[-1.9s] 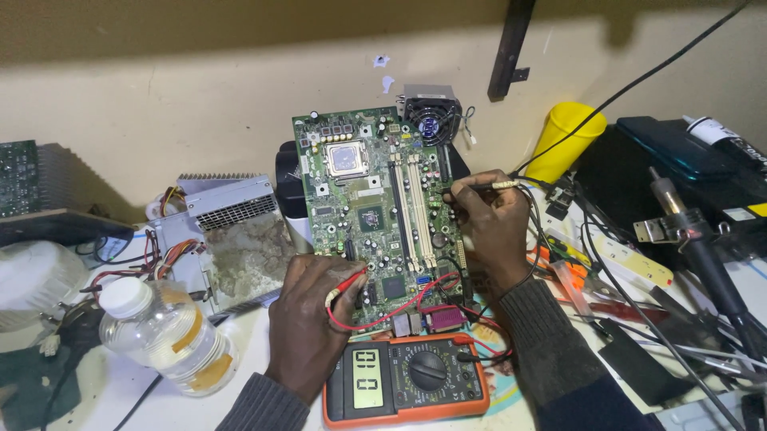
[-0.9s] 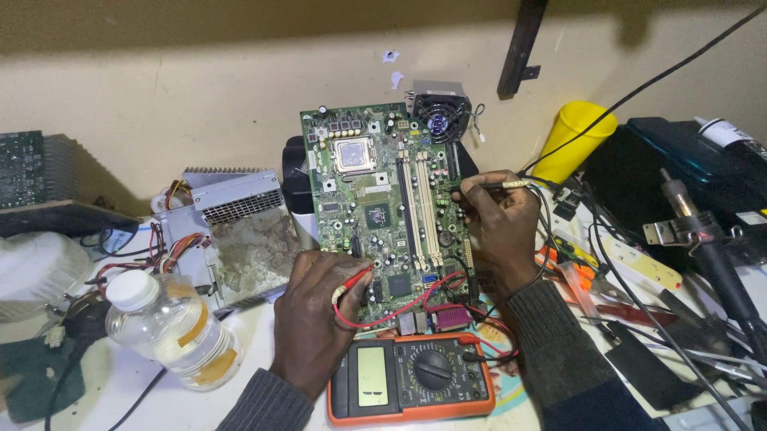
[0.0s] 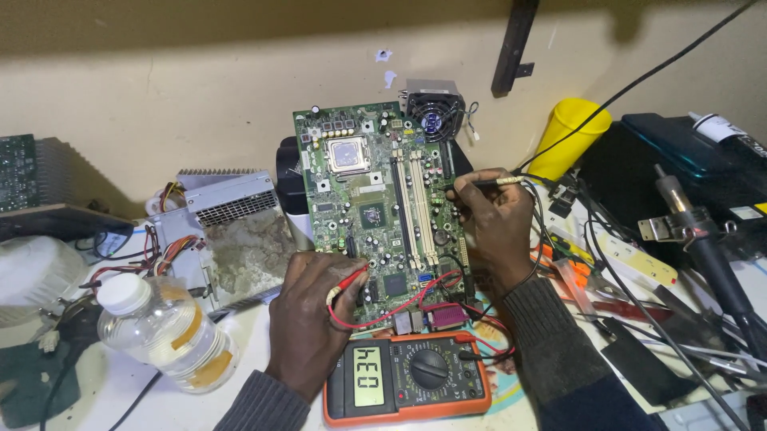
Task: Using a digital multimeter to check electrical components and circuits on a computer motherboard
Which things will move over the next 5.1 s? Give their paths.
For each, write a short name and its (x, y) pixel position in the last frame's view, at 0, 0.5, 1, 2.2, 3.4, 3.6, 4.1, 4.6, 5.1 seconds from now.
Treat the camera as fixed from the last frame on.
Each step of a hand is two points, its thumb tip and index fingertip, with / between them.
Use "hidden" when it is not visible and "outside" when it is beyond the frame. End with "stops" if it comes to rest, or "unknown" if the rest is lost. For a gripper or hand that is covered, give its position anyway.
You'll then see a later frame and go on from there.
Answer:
black multimeter probe: (490, 182) (492, 184) (491, 185) (465, 190) (499, 179) (496, 180) (489, 185) stops
right hand: (460, 182)/(464, 183) (464, 184)/(463, 187) (462, 185)/(462, 186) (444, 189)/(443, 191) (469, 173)/(476, 176) (467, 172)/(473, 176) (461, 178)/(465, 179) stops

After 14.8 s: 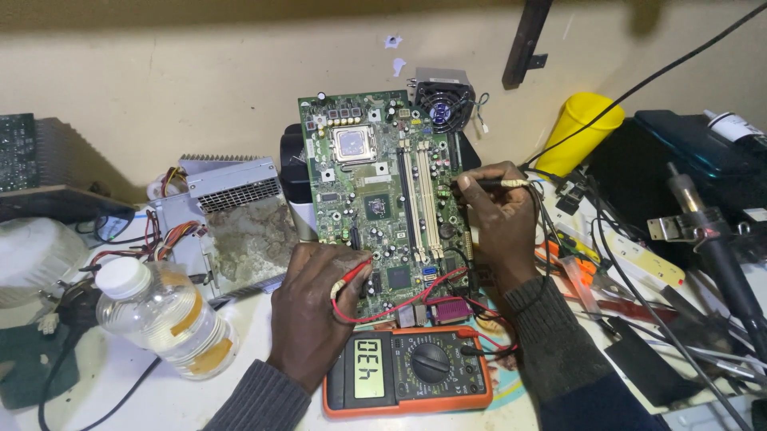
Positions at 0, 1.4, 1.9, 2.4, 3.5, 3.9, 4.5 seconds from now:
black multimeter probe: (494, 183) (495, 181) (494, 181) (491, 175) (461, 179) (465, 176) (467, 176)
right hand: (466, 178)/(469, 181) (465, 176)/(471, 178) (462, 176)/(466, 178) (461, 171)/(467, 176) (441, 177)/(445, 179) (444, 174)/(449, 178) (447, 174)/(450, 179)

